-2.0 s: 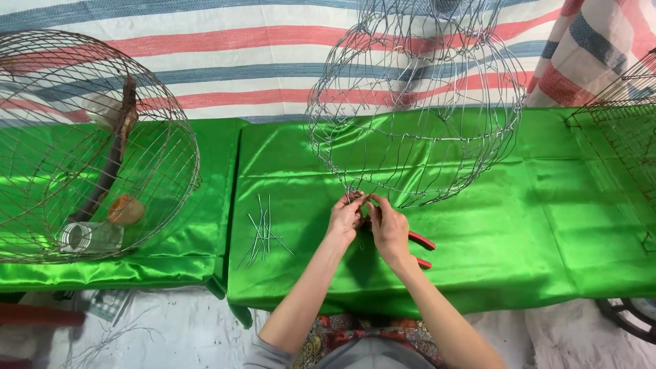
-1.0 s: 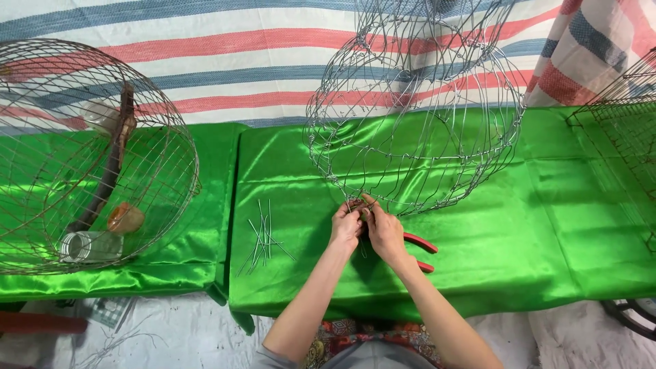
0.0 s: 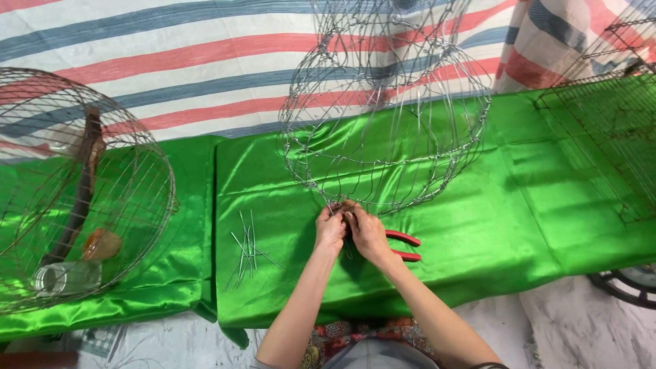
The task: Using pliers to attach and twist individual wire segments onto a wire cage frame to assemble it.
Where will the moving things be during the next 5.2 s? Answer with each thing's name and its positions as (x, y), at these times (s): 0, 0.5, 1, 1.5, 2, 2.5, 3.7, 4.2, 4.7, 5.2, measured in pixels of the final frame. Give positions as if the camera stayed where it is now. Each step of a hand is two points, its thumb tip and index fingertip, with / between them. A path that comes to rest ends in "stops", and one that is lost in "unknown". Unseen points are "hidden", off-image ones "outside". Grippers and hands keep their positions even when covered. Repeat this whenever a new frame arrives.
left hand: (341, 213)/(341, 205) (342, 208)/(340, 202) (341, 206)/(339, 199) (333, 202)/(335, 197) (333, 202)/(334, 198) (333, 202)/(333, 198) (334, 201)/(335, 199) (341, 206)/(338, 199) (347, 207)/(342, 200) (331, 202)/(332, 198)
right hand: (341, 214)/(342, 211) (346, 222)/(351, 202) (396, 223)/(394, 214) (385, 208)/(382, 205) (383, 207)/(380, 205) (387, 205)/(382, 203) (364, 210)/(363, 208) (365, 209)/(363, 204) stops

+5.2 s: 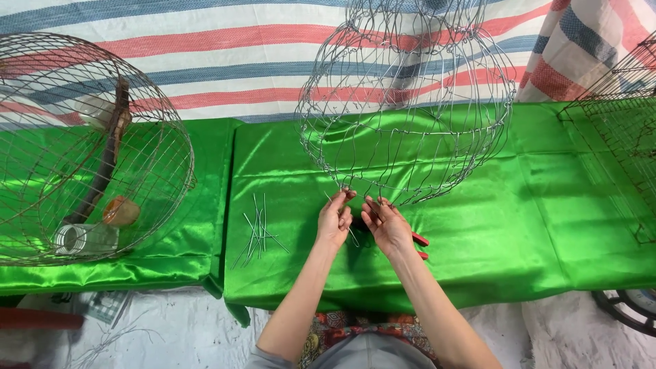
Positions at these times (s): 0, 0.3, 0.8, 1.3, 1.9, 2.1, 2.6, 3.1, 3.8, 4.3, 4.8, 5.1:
silver wire cage frame: (406, 103) (407, 102) (406, 104) (406, 104) (410, 100) (411, 100) (411, 99) (411, 103) (418, 94) stops
bent wire segment: (345, 222) (346, 225) (348, 226) (349, 225) (346, 222) (347, 223) (348, 221) (347, 220) (365, 219) stops
left hand: (346, 195)/(347, 191) (349, 195)/(349, 193) (357, 198)/(356, 198) (358, 200)/(358, 197) (346, 194)/(349, 186) (351, 195)/(351, 185) (356, 195)/(354, 186) (344, 188)/(350, 183) (356, 180)/(362, 176) stops
right hand: (382, 204)/(380, 199) (383, 204)/(380, 200) (384, 205)/(381, 201) (385, 205)/(382, 201) (395, 203)/(393, 199) (395, 204)/(392, 200) (396, 202)/(393, 199) (395, 205)/(393, 202) (417, 194)/(413, 194) (415, 195)/(408, 197) stops

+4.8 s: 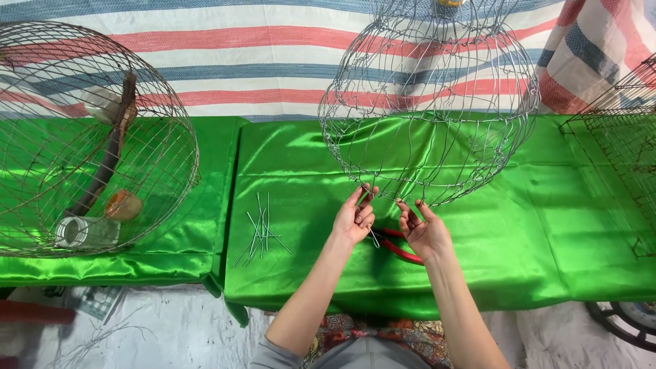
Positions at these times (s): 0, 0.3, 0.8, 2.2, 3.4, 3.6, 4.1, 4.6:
silver wire cage frame: (428, 103) (429, 103) (428, 102) (410, 91) (404, 103) (404, 107) (400, 110) (397, 113)
bent wire segment: (369, 224) (369, 224) (368, 224) (341, 212) (330, 215) (328, 216) (325, 223) (315, 223)
left hand: (362, 188)/(367, 184) (362, 187)/(367, 182) (360, 187)/(367, 182) (336, 178)/(341, 170) (332, 190)/(333, 179) (333, 193)/(333, 182) (330, 197)/(331, 185) (319, 201)/(321, 189)
right hand: (420, 202)/(414, 203) (420, 201)/(413, 203) (417, 203)/(411, 202) (446, 193)/(447, 184) (476, 170)/(466, 167) (461, 163)/(455, 163) (467, 160)/(459, 161) (462, 186)/(456, 180)

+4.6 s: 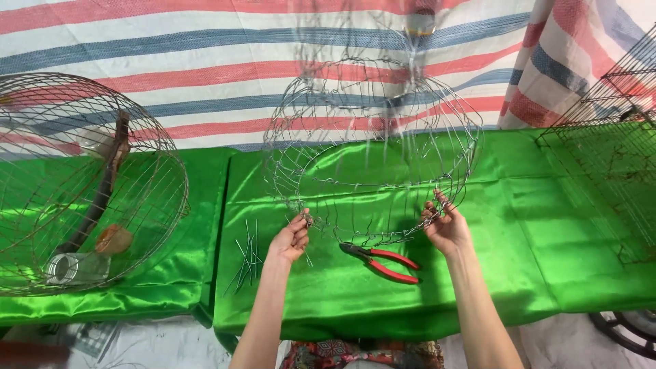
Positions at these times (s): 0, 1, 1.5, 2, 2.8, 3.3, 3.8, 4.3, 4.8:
silver wire cage frame: (373, 135) (337, 123) (340, 125) (337, 125) stops
bent wire segment: (301, 246) (257, 215) (303, 257) (330, 258) stops
left hand: (304, 223)/(306, 212) (263, 188)/(265, 186) (277, 214)/(303, 214) (323, 224)/(326, 216) (318, 222)/(320, 214) (313, 222)/(319, 215) (314, 222)/(322, 214) (317, 224)/(325, 214) (319, 226)/(322, 214)
right hand: (441, 202)/(435, 196) (391, 211)/(388, 200) (384, 209)/(384, 198) (378, 210)/(377, 199) (373, 209)/(373, 199) (371, 210)/(371, 200) (371, 211)/(371, 203) stops

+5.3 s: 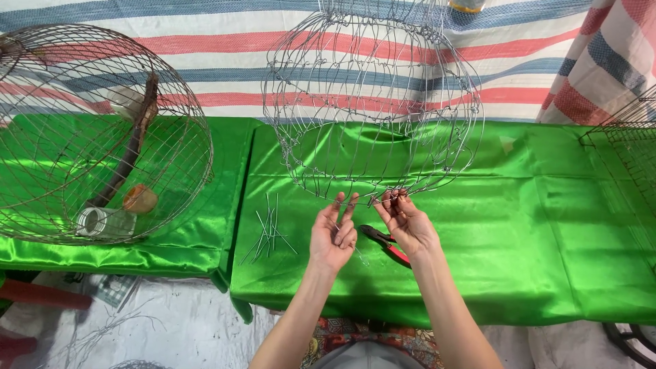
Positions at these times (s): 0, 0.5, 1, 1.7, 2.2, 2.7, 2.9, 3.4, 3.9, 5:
silver wire cage frame: (373, 103) (375, 101) (380, 101) stops
bent wire segment: (347, 240) (343, 236) (341, 235) (340, 234) (340, 232) (341, 232) (342, 233) (343, 232) (341, 233) (338, 229)
right hand: (400, 200)/(401, 193) (402, 198)/(403, 190) (414, 199)/(413, 190) (419, 202)/(419, 191) (418, 201)/(418, 192) (418, 202)/(418, 192) (419, 202)/(419, 191) (422, 190)/(381, 186) (418, 190)/(379, 189) (415, 184)/(377, 187)

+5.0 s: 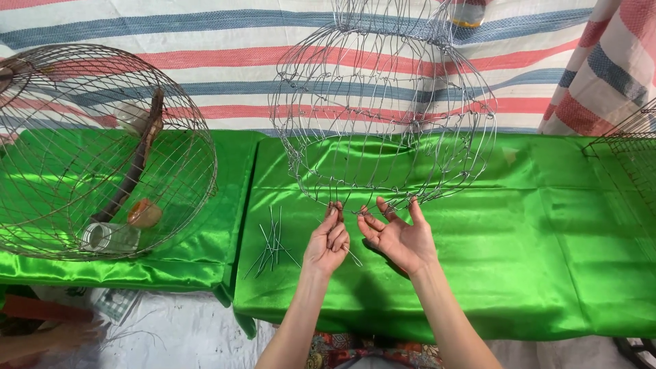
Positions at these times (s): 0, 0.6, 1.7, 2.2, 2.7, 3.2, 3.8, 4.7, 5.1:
left hand: (336, 214)/(333, 203) (335, 214)/(334, 203) (335, 211)/(335, 199) (337, 213)/(338, 203) (337, 210)/(336, 200) (338, 212)/(336, 202) (341, 212)/(341, 203) (348, 208)/(346, 202) (348, 206)/(346, 201)
right hand: (417, 197)/(378, 200) (417, 199)/(381, 204) (407, 210)/(379, 199) (346, 215)/(349, 206) (347, 211)/(350, 206) (353, 211)/(357, 208) (358, 210)/(360, 208) (360, 207)/(363, 202) (396, 238)/(397, 228)

